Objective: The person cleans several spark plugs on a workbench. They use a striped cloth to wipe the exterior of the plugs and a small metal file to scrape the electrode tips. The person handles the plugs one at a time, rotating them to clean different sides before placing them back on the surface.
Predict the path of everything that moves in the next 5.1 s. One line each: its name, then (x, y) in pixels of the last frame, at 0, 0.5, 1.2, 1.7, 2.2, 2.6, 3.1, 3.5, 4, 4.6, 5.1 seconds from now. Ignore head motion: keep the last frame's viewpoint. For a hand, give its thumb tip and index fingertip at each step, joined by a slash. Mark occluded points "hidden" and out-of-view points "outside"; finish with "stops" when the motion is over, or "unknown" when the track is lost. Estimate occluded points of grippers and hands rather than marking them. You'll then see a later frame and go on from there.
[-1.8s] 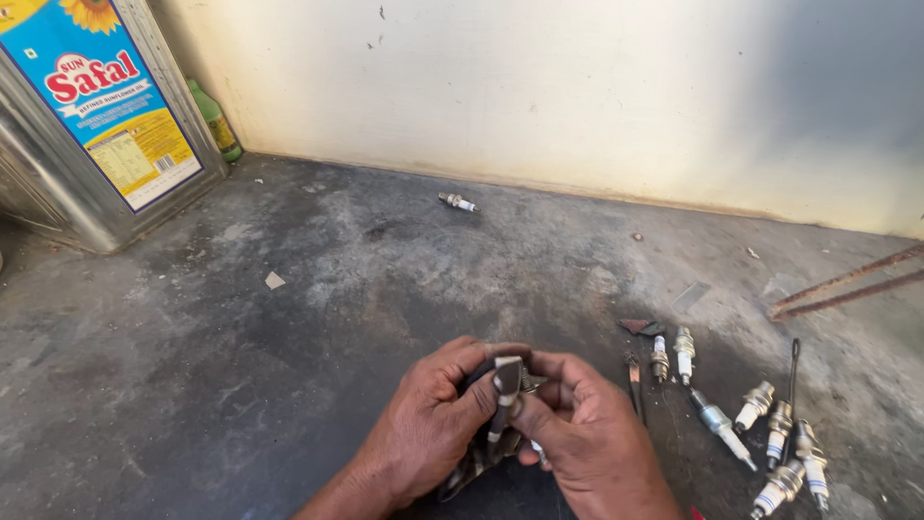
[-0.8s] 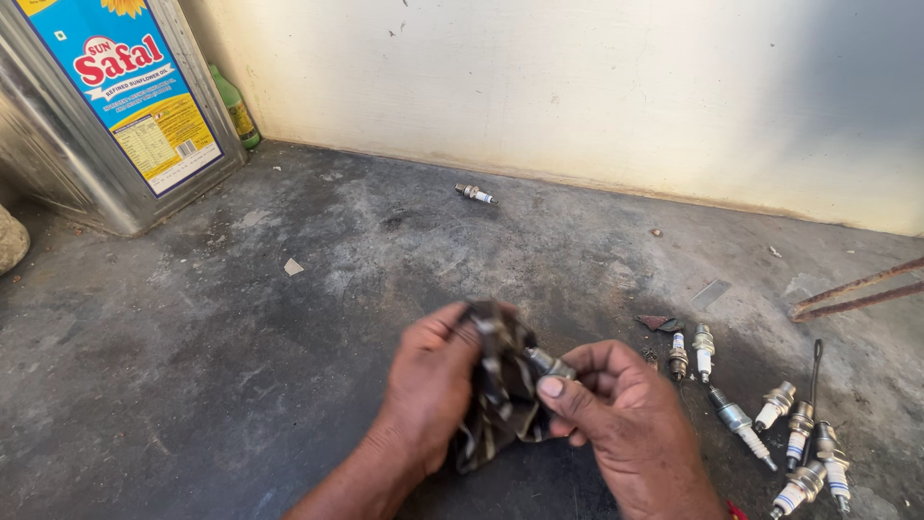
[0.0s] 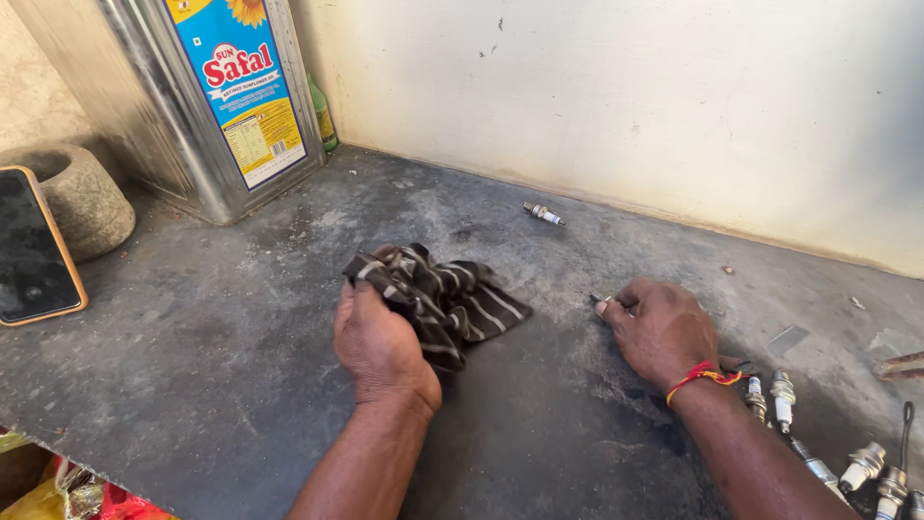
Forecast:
dark striped cloth: (437, 300) (493, 329) (506, 338) (532, 342) (540, 345) (543, 349) (544, 354) (537, 362) (549, 364) (565, 380) (571, 387)
spark plug with blue lettering: (755, 397) (755, 397) (695, 351) (591, 334) (577, 311) (582, 331) (572, 328) (591, 329) (595, 322) (601, 331) (599, 331)
left hand: (367, 276)/(396, 264) (446, 294)/(472, 284) (461, 307)/(493, 305) (507, 307)/(543, 312) (517, 312)/(549, 304) (550, 308)/(550, 314) (548, 305)/(553, 310) (544, 311)/(550, 317) (553, 320)/(557, 306) (568, 344)/(584, 345) (566, 348)/(587, 344)
right hand: (605, 305)/(626, 306) (782, 391)/(729, 367) (710, 352)/(684, 339) (614, 331)/(576, 333) (584, 336)/(592, 319) (574, 333)/(585, 309) (575, 333)/(564, 347) (584, 339)/(585, 322) (610, 323)/(600, 309) (610, 327)/(609, 297) (628, 321)/(621, 307)

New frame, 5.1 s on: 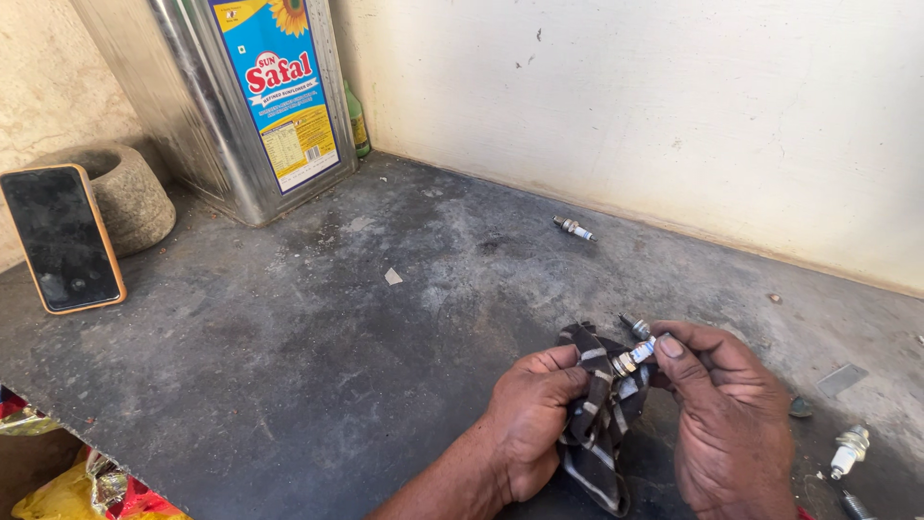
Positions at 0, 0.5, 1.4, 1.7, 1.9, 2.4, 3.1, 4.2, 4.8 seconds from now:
dark striped cloth: (599, 416) (595, 416) (597, 426) (593, 453) stops
small flat metal file: (840, 380) (840, 380) (840, 380) (840, 380) (840, 380) (840, 380) (842, 371) (725, 364) (714, 398)
left hand: (596, 373)/(620, 370) (591, 363)/(612, 365) (628, 386)/(622, 373) (624, 384)/(619, 368) (619, 388)/(614, 368) stops
right hand: (667, 348)/(660, 331) (669, 350)/(662, 335) (684, 338)/(683, 315) (818, 350)/(835, 346) (828, 384)/(882, 360) (832, 385)/(885, 373) (837, 380)/(888, 377) (753, 380)/(774, 381) (743, 365)/(751, 352)

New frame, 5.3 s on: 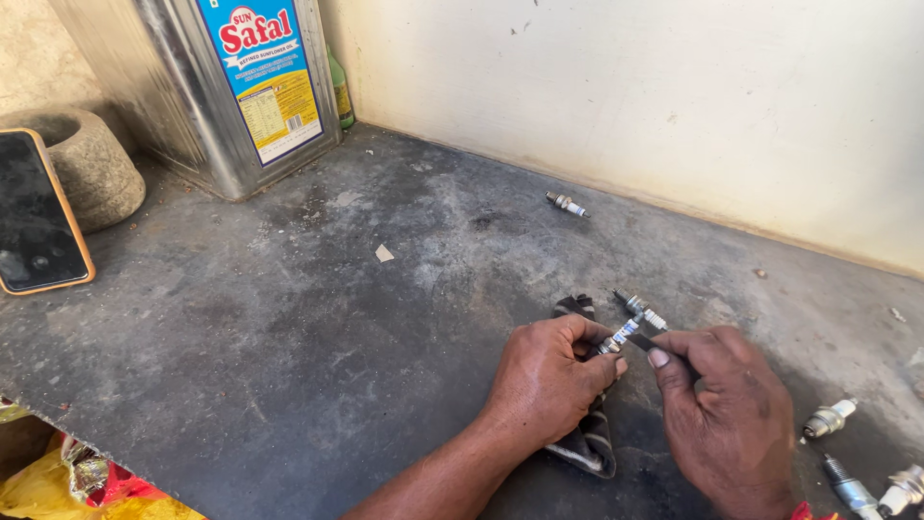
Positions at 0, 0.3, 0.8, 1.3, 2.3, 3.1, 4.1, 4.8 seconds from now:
right hand: (657, 350)/(662, 337) (648, 351)/(653, 339) (648, 345)/(649, 335) (642, 348)/(646, 340) (644, 350)/(644, 344) (657, 336)/(663, 331) (651, 346)/(655, 340) (639, 353)/(645, 341)

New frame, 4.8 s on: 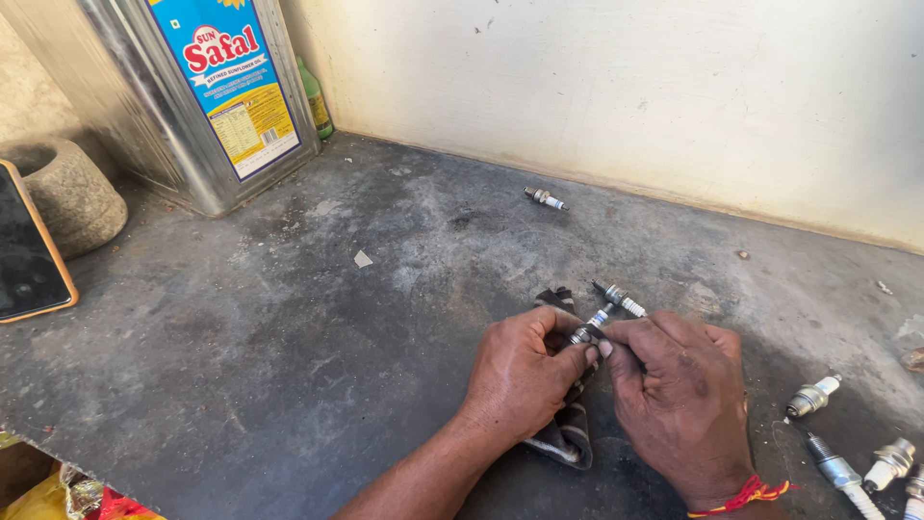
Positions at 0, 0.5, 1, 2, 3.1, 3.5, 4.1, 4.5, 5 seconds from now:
dark striped cloth: (570, 423) (570, 423) (570, 423) (570, 423) (570, 423) (570, 423) (611, 354) (590, 370) (594, 393)
spark plug with blue lettering: (592, 324) (591, 320) (594, 320) (592, 325) (570, 315) (571, 316) (566, 320) (568, 316) (575, 324)
small flat metal file: (595, 334) (604, 332) (609, 334) (629, 326) (633, 328) (710, 367) stops
left hand: (591, 353)/(582, 340) (588, 345)/(588, 334) (591, 347)/(585, 332) (595, 353)/(578, 335) (561, 309)/(567, 304) (560, 301)/(567, 305) (551, 302)/(555, 318) (577, 308)/(583, 325) (587, 313)/(578, 329)
right hand: (607, 343)/(611, 330) (605, 341)/(612, 331) (611, 341)/(614, 331) (625, 333)/(627, 330) (613, 344)/(615, 330) (594, 355)/(597, 340) (641, 317)/(642, 314) (586, 348)/(594, 328) (597, 348)/(604, 341)

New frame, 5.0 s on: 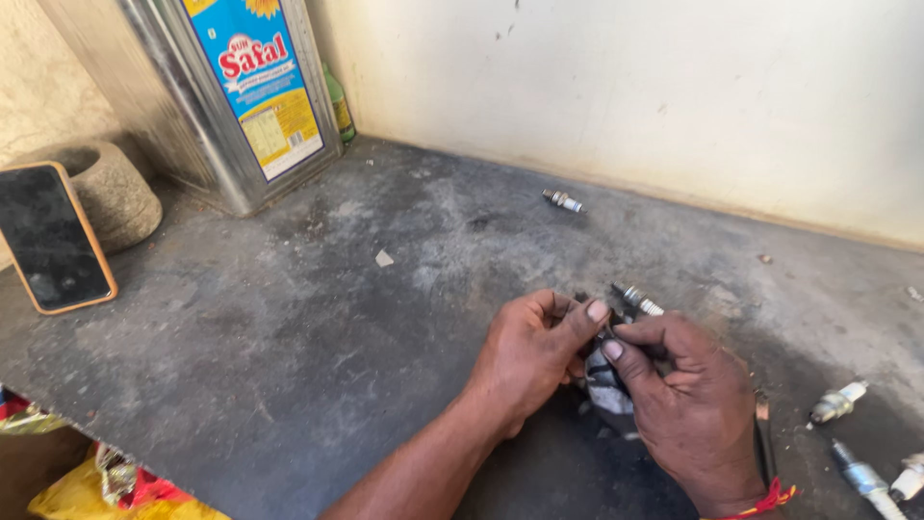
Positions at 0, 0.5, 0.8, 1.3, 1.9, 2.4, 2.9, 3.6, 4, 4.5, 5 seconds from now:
dark striped cloth: (611, 383) (609, 410) (609, 424) (619, 381) (592, 396) (597, 403) (611, 426) (618, 419) stops
spark plug with blue lettering: (592, 321) (595, 327) (619, 351) (595, 331) (584, 336) (589, 342) (607, 359) (611, 353) stops
left hand: (604, 309)/(595, 326) (607, 319)/(596, 334) (609, 335)/(615, 317) (580, 317)/(582, 304) (587, 306)/(571, 332) (592, 308)/(577, 339) (616, 339)/(594, 347) (610, 340)/(583, 356) (603, 320)/(577, 366) (621, 354)/(599, 341) (613, 348)/(585, 349)
right hand: (613, 345)/(620, 338) (615, 343)/(613, 344) (629, 341)/(618, 343) (653, 327)/(648, 320) (602, 356)/(605, 340) (606, 357)/(607, 345) (625, 357)/(631, 350) (630, 355)/(641, 350) (624, 350)/(638, 345) (637, 354)/(653, 348) (629, 350)/(645, 346)

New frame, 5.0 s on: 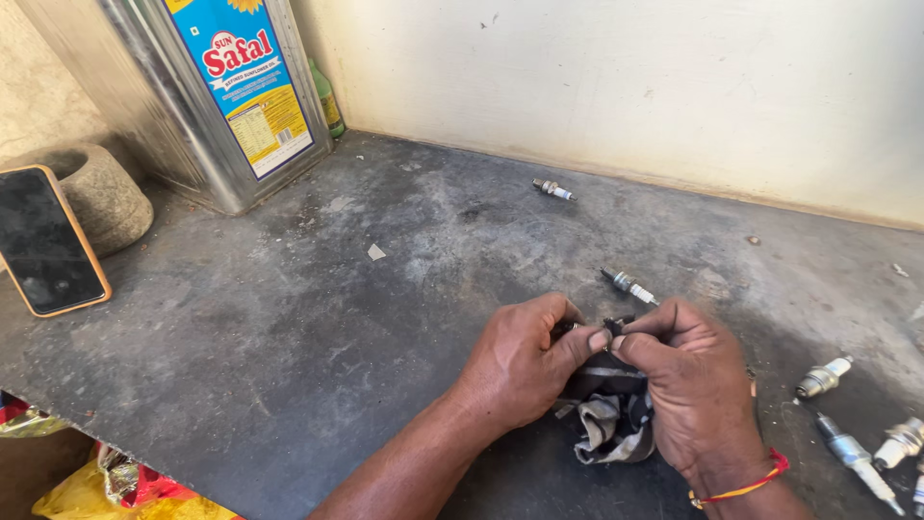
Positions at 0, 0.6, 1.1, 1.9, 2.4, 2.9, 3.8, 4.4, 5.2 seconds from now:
dark striped cloth: (611, 402) (619, 378) (608, 395) (615, 406) (601, 406) (597, 410) (607, 414) (603, 408) (597, 410)
spark plug with blue lettering: (599, 335) (592, 321) (580, 323) (617, 344) (578, 316) (591, 296) (558, 319) (582, 322) (558, 313)
left hand: (601, 336)/(575, 338) (574, 327)/(578, 303) (579, 334)/(582, 315) (611, 337)/(609, 305) (567, 305)/(551, 257) (580, 302)/(588, 309) (578, 310)/(567, 336) (590, 313)/(579, 328) (560, 296)/(557, 308)
right hand: (619, 338)/(634, 334) (659, 317)/(664, 308) (600, 339)/(603, 327) (629, 327)/(637, 318) (608, 341)/(610, 322) (585, 342)/(600, 323) (590, 344)/(589, 328) (619, 319)/(624, 305) (583, 339)/(587, 315)

